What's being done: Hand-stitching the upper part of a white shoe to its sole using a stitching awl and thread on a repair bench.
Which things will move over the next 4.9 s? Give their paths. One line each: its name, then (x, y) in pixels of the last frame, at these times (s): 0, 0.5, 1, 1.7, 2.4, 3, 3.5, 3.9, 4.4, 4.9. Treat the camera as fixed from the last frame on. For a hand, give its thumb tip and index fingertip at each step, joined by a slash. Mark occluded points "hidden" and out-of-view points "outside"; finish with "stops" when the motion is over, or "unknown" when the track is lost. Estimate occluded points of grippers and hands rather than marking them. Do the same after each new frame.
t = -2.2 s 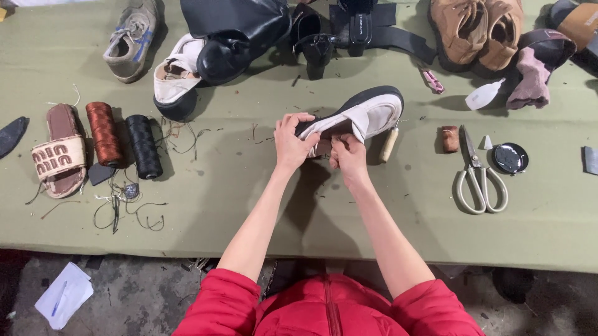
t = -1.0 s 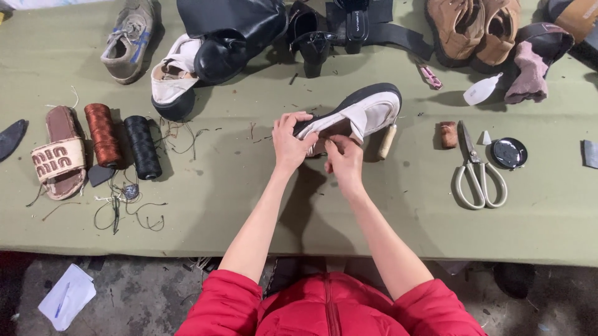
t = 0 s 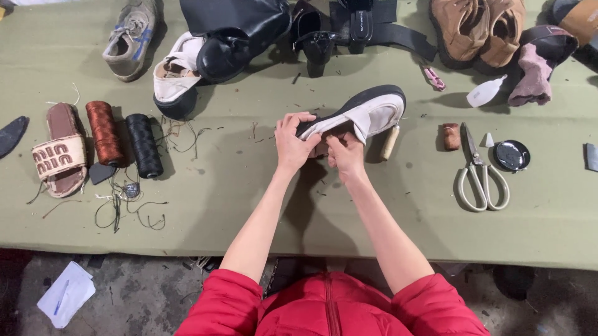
white loafer with black sole: (351, 120) (351, 119) (349, 118) (349, 111) (342, 112) stops
left hand: (319, 136)/(314, 121) (319, 136)/(313, 120) (317, 131)/(309, 120) (312, 112)/(319, 111) (314, 120)/(320, 114) (316, 113)/(320, 107) stops
right hand: (329, 136)/(331, 138) (327, 135)/(332, 136) (329, 133)/(331, 132) (328, 120)/(328, 120) (332, 116)/(327, 112) (331, 116)/(333, 116) (329, 110)/(327, 108) (327, 108)/(327, 106) (325, 108)/(324, 106) (330, 110)/(327, 106)

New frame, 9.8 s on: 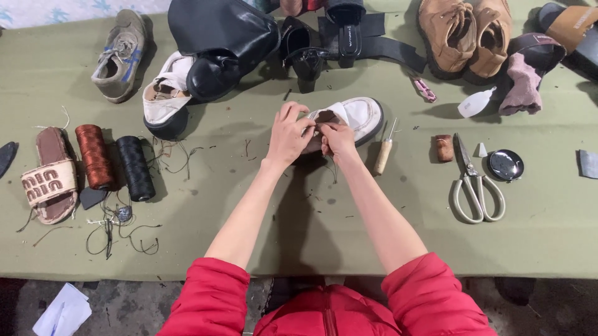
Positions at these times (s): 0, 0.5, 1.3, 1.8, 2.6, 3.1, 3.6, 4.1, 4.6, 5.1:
white loafer with black sole: (333, 127) (332, 127) (330, 127) (330, 128) (330, 128) (330, 129) (338, 130) (341, 138) (345, 155) (343, 157)
dark stitching thread: (317, 126) (315, 127) (313, 127) (306, 120) (311, 132) hidden hidden hidden (321, 164) (325, 159)
left hand: (311, 127)/(310, 126) (310, 126)/(309, 125) (310, 122)/(309, 121) (311, 122)/(308, 122) (309, 124)/(309, 122) (311, 126)/(311, 120) (302, 133)/(301, 118) (298, 136)/(314, 121) (319, 158)/(321, 158) (318, 158)/(315, 157)
right hand: (321, 125)/(320, 124) (321, 125)/(319, 125) (323, 129)/(319, 127) (317, 123)/(314, 118) (321, 118)/(323, 120) (411, 147)/(414, 164) (323, 146)/(326, 140) (329, 163)/(331, 160) (334, 177)/(340, 182) (333, 179)/(339, 182)

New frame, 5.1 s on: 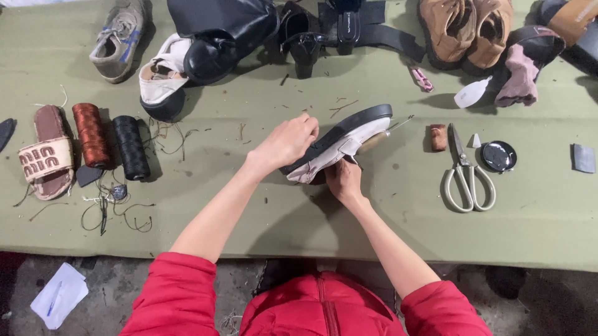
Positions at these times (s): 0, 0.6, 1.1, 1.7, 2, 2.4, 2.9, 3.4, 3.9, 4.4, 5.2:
white loafer with black sole: (338, 143) (336, 142) (331, 143) (329, 139) (330, 143) (331, 148) (335, 146) (337, 148) (327, 119) (327, 118) (310, 121)
dark stitching thread: (315, 136) (312, 135) (302, 130) (289, 113) (271, 111) (235, 125) (239, 154) (239, 154) (328, 149) (349, 165) (269, 121)
left hand: (312, 140)/(309, 140) (311, 118)/(314, 124) (296, 105)/(302, 111) (276, 85)/(281, 90) (245, 75)/(248, 89) (181, 89)/(175, 108) (309, 150)/(316, 142) (316, 149)/(309, 153) (293, 112)/(280, 124) (289, 109)/(277, 125) (259, 114)/(252, 125)
right hand: (327, 165)/(333, 167) (327, 169)/(332, 168) (327, 163)/(334, 168) (327, 161)/(333, 168) (322, 166)/(321, 170) (328, 171)/(327, 173) (330, 171)/(331, 171) (327, 172)/(331, 172) (338, 151)/(339, 162) (373, 180)/(378, 191) (313, 128)/(298, 107)

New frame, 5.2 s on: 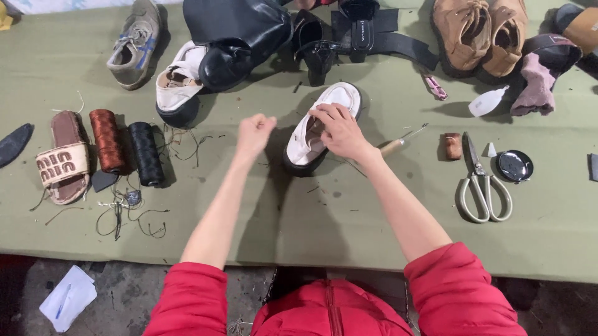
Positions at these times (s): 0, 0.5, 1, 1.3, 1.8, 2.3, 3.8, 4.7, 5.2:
white loafer with black sole: (323, 127) (320, 128) (327, 119) (336, 130) (347, 141) (347, 142) (343, 143) (344, 130) (339, 125)
wooden-handled stitching awl: (395, 144) (395, 144) (395, 144) (395, 144) (395, 144) (395, 144) (409, 151) (351, 172) (329, 152)
dark stitching thread: (285, 128) (260, 130) (261, 146) stops
left hand: (272, 120)/(265, 131) (233, 123)/(219, 136) (312, 153)/(295, 130) (313, 156)/(310, 153) (311, 145)/(317, 134) (312, 146)/(316, 146) (315, 171)/(312, 153) (305, 140)/(304, 126) (300, 121)/(301, 115)
right hand: (327, 134)/(311, 113) (321, 122)/(307, 103) (330, 106)/(324, 103) (354, 135)/(347, 123) (356, 150)/(350, 137) (356, 152)/(350, 137) (417, 139)/(423, 139) (352, 172)/(347, 148) (325, 157)/(321, 142)

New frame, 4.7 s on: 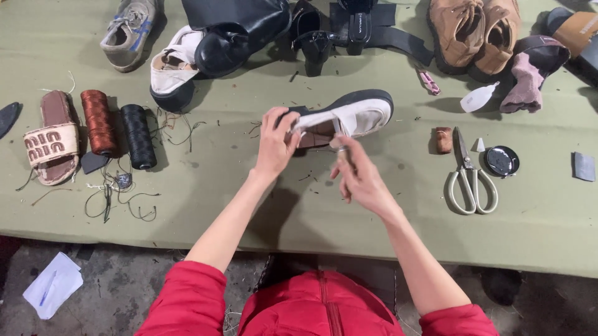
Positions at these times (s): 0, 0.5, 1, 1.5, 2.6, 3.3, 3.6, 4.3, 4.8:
wooden-handled stitching awl: (340, 154) (320, 137) (317, 136) (314, 139) (322, 165) (319, 142) (315, 130) (318, 133) (315, 135)
left hand: (298, 129)/(298, 116) (293, 111)/(294, 105) (294, 111)/(294, 105) (294, 116)/(294, 109) (300, 149)/(296, 140) (297, 130)/(297, 126) (301, 131)/(298, 125) (298, 136)/(297, 129) (299, 133)/(297, 130)
right hand: (343, 160)/(339, 137) (317, 146)/(313, 132) (316, 144)/(311, 130) (317, 139)/(312, 144) (319, 171)/(325, 164) (317, 155)/(321, 142) (319, 136)/(320, 130) (317, 139)/(324, 133) (325, 152)/(321, 138)

